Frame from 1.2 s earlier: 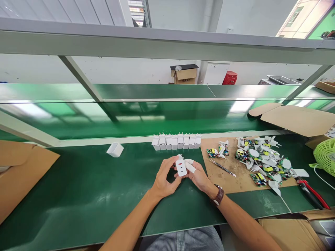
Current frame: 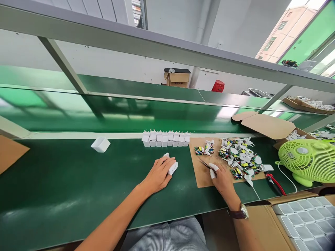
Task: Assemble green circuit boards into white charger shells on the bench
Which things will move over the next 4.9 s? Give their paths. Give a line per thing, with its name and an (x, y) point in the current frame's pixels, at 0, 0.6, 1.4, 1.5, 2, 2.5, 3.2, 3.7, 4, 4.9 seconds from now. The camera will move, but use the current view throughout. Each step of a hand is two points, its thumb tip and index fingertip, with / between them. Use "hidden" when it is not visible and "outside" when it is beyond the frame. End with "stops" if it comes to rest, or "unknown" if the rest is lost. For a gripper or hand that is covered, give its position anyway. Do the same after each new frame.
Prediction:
white USB charger with plug cap: (172, 167) (168, 168) (168, 169) (168, 169) (168, 169) (169, 169) (171, 168) (169, 169) (162, 166) (161, 158)
metal tweezers: (206, 165) (193, 170) (185, 172) (185, 172) (184, 176) (183, 178) (183, 178) (194, 177) (209, 168) (207, 169)
left hand: (169, 171)/(178, 162) (170, 169)/(176, 160) (170, 170)/(175, 160) (170, 170)/(175, 161) (171, 170)/(175, 162) (171, 171)/(176, 163) (173, 171)/(176, 165) (172, 170)/(175, 162) (173, 170)/(167, 158) (158, 155)/(160, 155)
right hand: (213, 170)/(208, 165) (190, 171)/(185, 167) (177, 172)/(172, 170) (177, 173)/(172, 169) (177, 174)/(171, 171) (178, 176)/(173, 173) (177, 176)/(174, 179) (190, 175)/(187, 172) (204, 168)/(203, 163) (165, 164)/(161, 157)

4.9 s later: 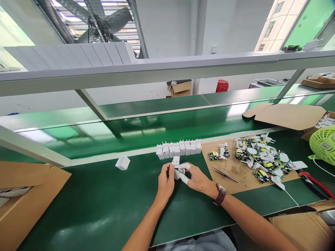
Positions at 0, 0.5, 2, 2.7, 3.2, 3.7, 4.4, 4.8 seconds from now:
white USB charger with plug cap: (176, 169) (179, 166) (184, 170) (184, 166) (183, 167) (180, 175) (182, 176) (184, 178)
metal tweezers: (225, 174) (225, 174) (225, 174) (225, 174) (225, 174) (225, 174) (217, 177) (211, 179)
left hand: (172, 166)/(174, 166) (170, 164)/(175, 163) (183, 176)/(181, 162) (190, 180)/(178, 160) (188, 178)/(178, 161) (181, 174)/(183, 165) (185, 176)/(185, 169) (187, 178)/(188, 170)
right hand: (180, 174)/(175, 168) (185, 173)/(178, 169) (187, 165)/(182, 166) (188, 172)/(183, 169) (186, 174)/(183, 171) (198, 166)/(194, 164) (222, 172)/(221, 164) (206, 181)/(203, 179)

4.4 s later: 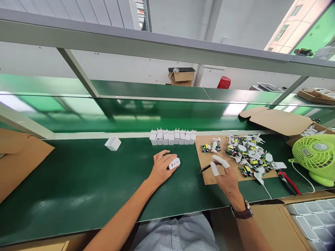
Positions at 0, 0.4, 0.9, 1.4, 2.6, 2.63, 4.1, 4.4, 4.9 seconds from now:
white USB charger with plug cap: (174, 163) (175, 165) (180, 168) (180, 168) (180, 168) (180, 168) (181, 168) (181, 167) (173, 163)
metal tweezers: (207, 167) (201, 168) (198, 170) (197, 172) (200, 176) (199, 176) (193, 178) (193, 173) (207, 165)
left hand: (176, 163)/(178, 157) (178, 166)/(180, 158) (182, 168)/(185, 161) (182, 168)/(186, 161) (181, 167)/(186, 161) (181, 167)/(186, 161) (181, 167)/(186, 161) (180, 168)/(186, 161) (179, 164)/(178, 156)
right hand: (213, 163)/(213, 156) (197, 170)/(193, 168) (191, 168)/(186, 168) (190, 170)/(185, 168) (192, 172)/(188, 171) (192, 172)/(188, 171) (188, 174)/(183, 173) (188, 172)/(184, 174) (205, 167)/(203, 162)

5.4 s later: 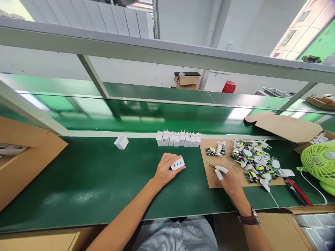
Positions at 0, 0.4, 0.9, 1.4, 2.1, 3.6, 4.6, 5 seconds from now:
white USB charger with plug cap: (177, 164) (177, 156) (180, 158) (178, 162) (182, 156) (184, 159) (182, 159) (181, 158)
left hand: (184, 166)/(182, 157) (175, 156)/(172, 151) (179, 163)/(180, 153) (171, 151)/(176, 150) (181, 162)/(177, 149) (180, 166)/(181, 150) (185, 167)/(179, 151) (183, 165)/(176, 150)
right hand: (218, 170)/(215, 167) (184, 168)/(183, 158) (186, 157)/(187, 154) (182, 164)/(180, 159) (185, 157)/(183, 155) (187, 156)/(182, 157) (187, 156)/(183, 158) (185, 157)/(180, 161)

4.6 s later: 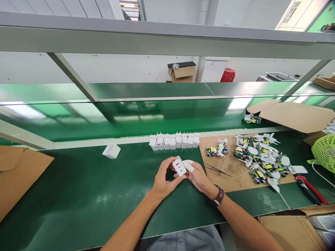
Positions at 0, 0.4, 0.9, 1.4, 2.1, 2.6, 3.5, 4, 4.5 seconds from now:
white USB charger with plug cap: (179, 167) (177, 166) (176, 166) (177, 159) (176, 168) (177, 168) (177, 162) (180, 166) (181, 168)
left hand: (183, 175)/(174, 158) (180, 174)/(171, 157) (180, 176)/(171, 157) (177, 170)/(172, 152) (182, 174)/(171, 157) (182, 174)/(170, 157) (178, 169)/(174, 155) (174, 168)/(177, 158) (179, 170)/(186, 167)
right hand: (184, 163)/(180, 164) (181, 165)/(177, 168) (181, 164)/(177, 167) (183, 167)/(179, 162) (182, 165)/(178, 166) (181, 166)/(176, 168) (182, 167)/(182, 161) (179, 174)/(179, 160) (178, 174)/(180, 157)

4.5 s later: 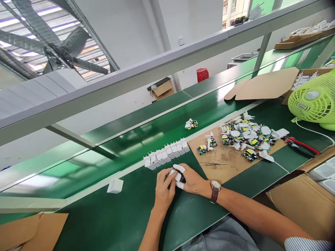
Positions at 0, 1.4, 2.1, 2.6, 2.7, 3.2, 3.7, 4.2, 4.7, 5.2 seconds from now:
white USB charger with plug cap: (175, 175) (140, 168) (142, 166) stops
metal tweezers: (214, 164) (214, 164) (214, 164) (214, 164) (211, 166) (190, 180) (190, 189) (189, 193) (186, 193) (180, 177)
empty white charger shell: (115, 186) (115, 186) (113, 187) (168, 177) stops
left hand: (173, 178)/(178, 173) (142, 170)/(143, 165) (116, 185)/(106, 185) (168, 181)/(169, 170) (170, 181)/(168, 168) (179, 187)/(181, 180) (175, 191)/(178, 188) (169, 195)/(169, 192) (166, 195)/(166, 193) (106, 163)/(106, 161)
right hand: (177, 182)/(172, 166) (179, 183)/(172, 173) (179, 186)/(173, 179) (190, 175)/(185, 171) (200, 167)/(196, 163) (186, 182)/(180, 182) (183, 189)/(176, 188) (180, 192)/(171, 190) (177, 192)/(170, 191) (174, 175)/(165, 175)

